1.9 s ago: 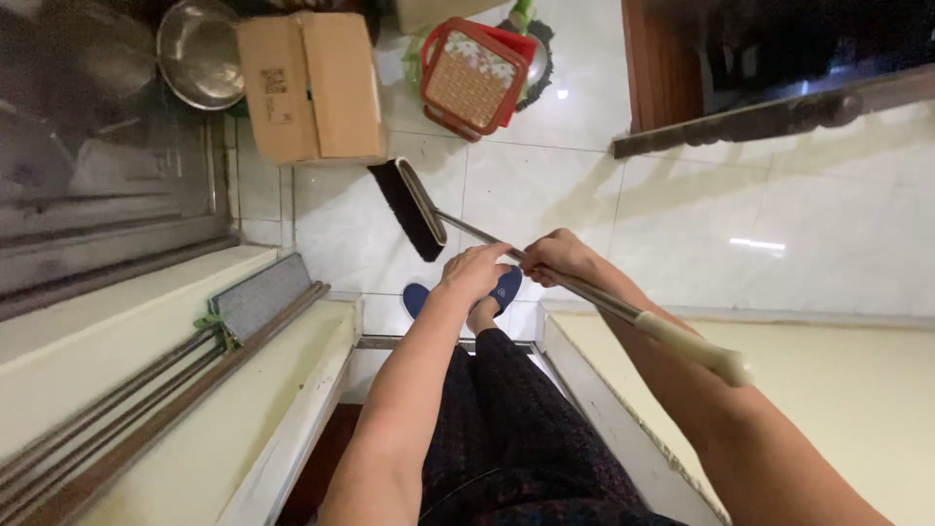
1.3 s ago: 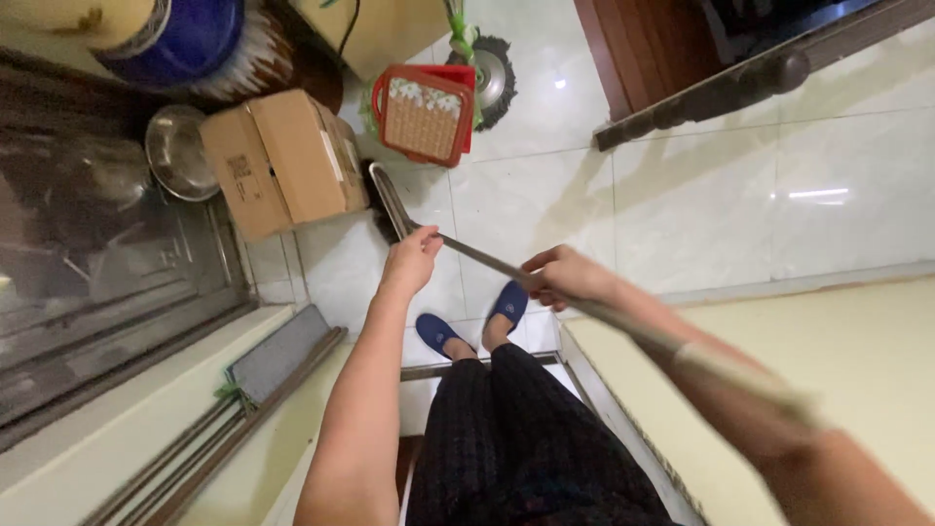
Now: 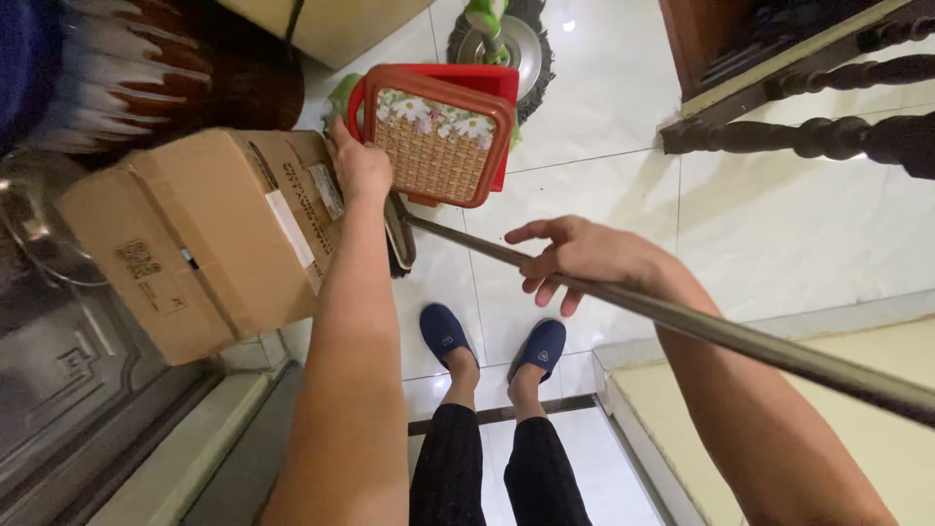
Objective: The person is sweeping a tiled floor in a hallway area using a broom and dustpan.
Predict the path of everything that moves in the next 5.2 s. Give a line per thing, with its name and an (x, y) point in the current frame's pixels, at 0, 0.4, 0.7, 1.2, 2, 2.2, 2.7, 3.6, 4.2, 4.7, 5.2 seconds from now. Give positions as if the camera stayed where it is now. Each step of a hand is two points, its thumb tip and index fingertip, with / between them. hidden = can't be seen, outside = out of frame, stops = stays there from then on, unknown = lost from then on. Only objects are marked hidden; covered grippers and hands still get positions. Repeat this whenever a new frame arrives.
long-handled broom with black bristles: (511, 257) (504, 246) (505, 251) (534, 275) (505, 302) (501, 307) (513, 326) (537, 340) (587, 348) (387, 379) (168, 512)
red plastic dustpan: (465, 80) (465, 80) (465, 80) (465, 80) (465, 80) (465, 80) (465, 80) (410, 96) (285, 185) (123, 366) outside
wicker-pattern trash bin with hinged orange lid: (434, 139) (433, 139) (425, 135) (419, 159) (406, 190) (408, 179) (408, 184) (373, 257) (257, 453) outside outside
left hand: (365, 142)/(332, 112) (387, 134)/(357, 140) (442, 65)/(359, 121) (461, 110)/(383, 142) (407, 252)/(362, 235) (402, 251)/(360, 236) (408, 259)/(366, 242) (393, 351)/(338, 319) outside outside outside
right hand: (525, 271)/(512, 243) (521, 265)/(508, 235) (520, 273)/(508, 243) (520, 288)/(505, 262) (519, 328)/(502, 294) (515, 331)/(498, 299) (525, 347)/(511, 324) (521, 352)/(525, 330) (476, 337)/(492, 294) (314, 411)/(342, 340) outside/(128, 502)

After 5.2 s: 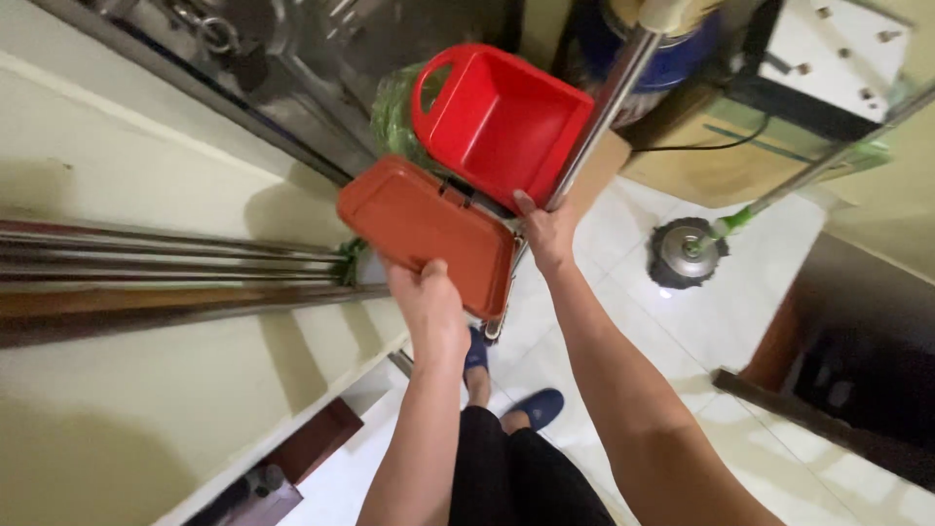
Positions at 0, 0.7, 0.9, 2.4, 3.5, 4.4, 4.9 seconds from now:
long-handled broom with black bristles: (552, 207) (486, 180) (482, 187) (587, 269) (804, 348) (739, 356) (771, 424)
red plastic dustpan: (501, 123) (438, 108) (438, 121) (473, 113) stops
wicker-pattern trash bin with hinged orange lid: (450, 193) (413, 184) (411, 183) (419, 165) stops
left hand: (441, 264)/(390, 224) (401, 245)/(373, 226) (400, 233)/(377, 218) (582, 272)/(576, 265) (750, 330)/(746, 327) (693, 346)/(682, 339) (719, 420)/(713, 418)
right hand: (517, 199)/(533, 190) (465, 176)/(471, 175) (463, 188)/(463, 188) (666, 251)/(681, 253) outside (854, 418)/(837, 416) (914, 510)/(921, 508)

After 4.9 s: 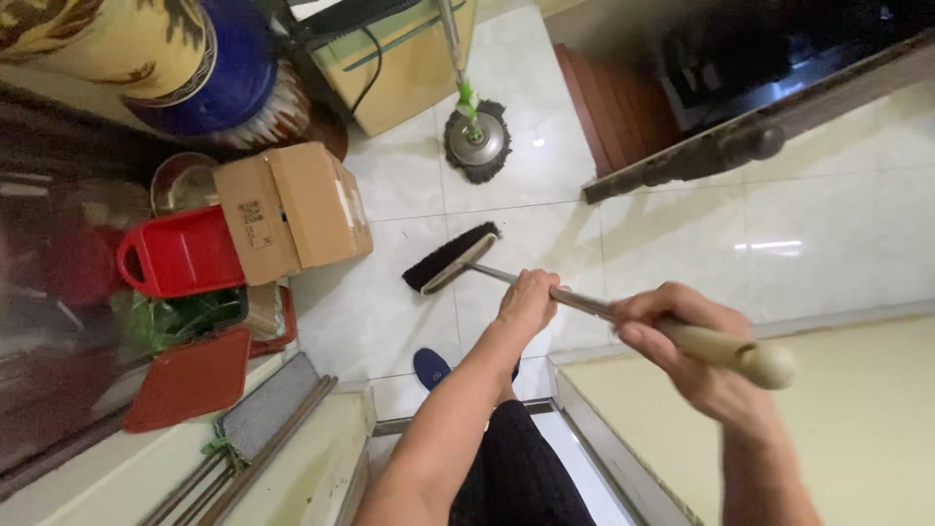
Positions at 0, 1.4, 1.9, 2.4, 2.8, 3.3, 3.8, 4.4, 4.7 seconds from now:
long-handled broom with black bristles: (561, 295) (778, 195) (670, 172) (657, 278) (572, 360) (639, 414) (572, 424) (595, 404) (545, 342)
left hand: (563, 294)/(559, 296) (696, 208)/(715, 210) (636, 186)/(648, 167) (645, 287)/(637, 279) (557, 369)/(552, 361) (642, 421)/(631, 415) (575, 415)/(553, 411) (606, 410)/(598, 400) (542, 337)/(539, 337)
right hand: (625, 326)/(630, 318) outside (723, 182)/(713, 187) (727, 323)/(713, 325) (563, 439)/(576, 427) outside (598, 506)/(595, 506) outside (659, 389)/(641, 399)

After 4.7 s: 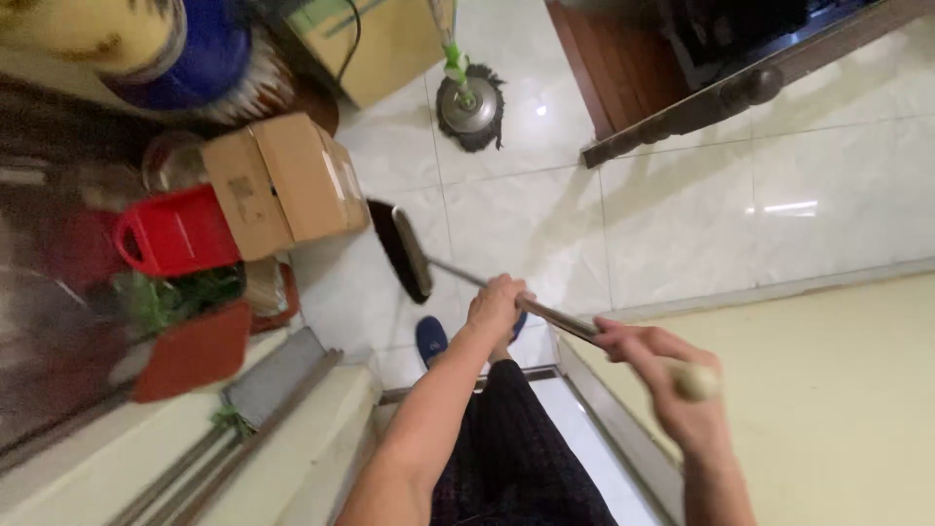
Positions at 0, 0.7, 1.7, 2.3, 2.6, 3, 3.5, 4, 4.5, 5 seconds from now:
long-handled broom with black bristles: (523, 302) (570, 267) (513, 251) (501, 247) (466, 188) (464, 221) (452, 234) (426, 220) (355, 231) (290, 274)
left hand: (526, 299)/(523, 299) (580, 259)/(572, 265) (550, 259)/(533, 250) (449, 249)/(434, 237) (374, 201)/(365, 189) (388, 204)/(382, 194) (332, 208)/(329, 198) (262, 210)/(257, 199) (156, 246)/(147, 238) (171, 251)/(156, 246)
right hand: (626, 340)/(610, 352) (711, 247)/(700, 261) (507, 246)/(533, 264) (500, 257)/(504, 253) (468, 195)/(474, 197) (467, 238)/(459, 214) (438, 246)/(449, 231) (405, 219)/(409, 218) (353, 190)/(351, 193) (286, 259)/(283, 248)

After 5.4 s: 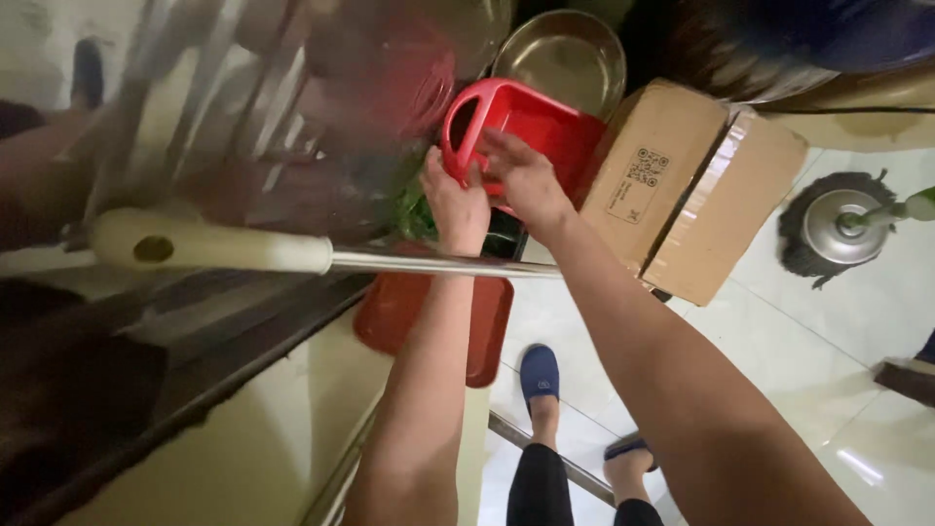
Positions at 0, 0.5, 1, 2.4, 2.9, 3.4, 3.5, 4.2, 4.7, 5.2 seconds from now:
long-handled broom with black bristles: (511, 269) (511, 269) (516, 282) (762, 449) (718, 411) (705, 420) (712, 433) (706, 427) (711, 428) (764, 470)
red plastic dustpan: (526, 134) (524, 142) (504, 153) (849, 461) (780, 398) (686, 379) (697, 367) (630, 353) (665, 339) (666, 328)
left hand: (474, 162)/(430, 149) (446, 165)/(435, 143) (465, 188)/(468, 176) outside (734, 474)/(732, 449) (689, 428)/(667, 402) (691, 408)/(673, 386) (626, 388)/(614, 373) (655, 374)/(647, 352) (650, 342)/(652, 320)
right hand: (498, 158)/(486, 139) (458, 147)/(467, 125) (461, 227)/(469, 182) (799, 501)/(806, 523) (749, 441)/(741, 448) (748, 466)/(742, 451) (754, 482)/(745, 465) (758, 469)/(745, 450) (763, 473)/(762, 457) outside/(835, 518)

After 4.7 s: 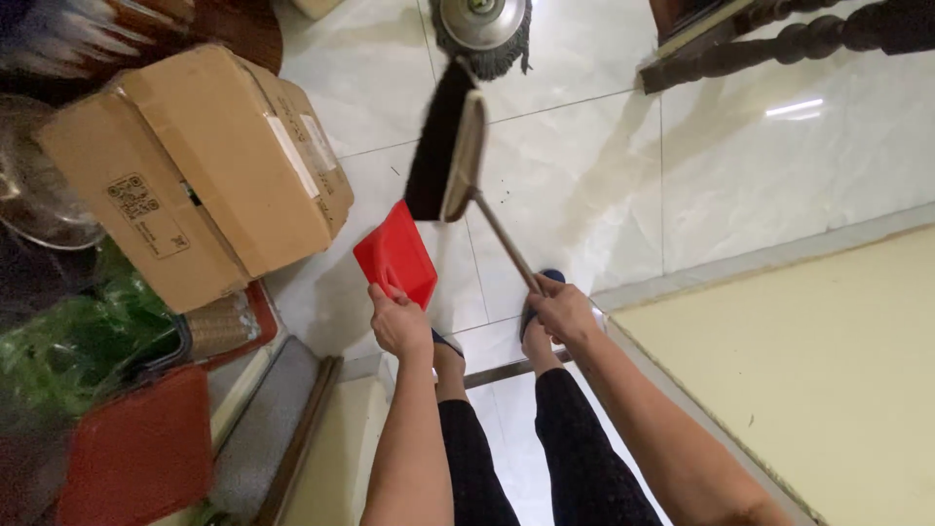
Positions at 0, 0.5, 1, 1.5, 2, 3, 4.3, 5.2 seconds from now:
long-handled broom with black bristles: (523, 270) (584, 253) (567, 259) (524, 268) (505, 280) (476, 197) (462, 318) (568, 208)
red plastic dustpan: (396, 257) (423, 228) (444, 212) (448, 218) (431, 220) (416, 258) (477, 339) (426, 314)
left hand: (401, 299)/(380, 289) (411, 259)/(397, 239) (424, 242)/(412, 229) (429, 245)/(417, 234) (418, 244)/(404, 232) (402, 297)/(390, 287) (461, 372)/(446, 362) (422, 350)/(413, 346)
right hand: (532, 298)/(536, 278) (598, 319)/(610, 279) (573, 296)/(584, 267) (553, 343)/(553, 300) (542, 356)/(547, 324) (504, 230)/(490, 194) (488, 326)/(478, 319) (603, 219)/(598, 197)

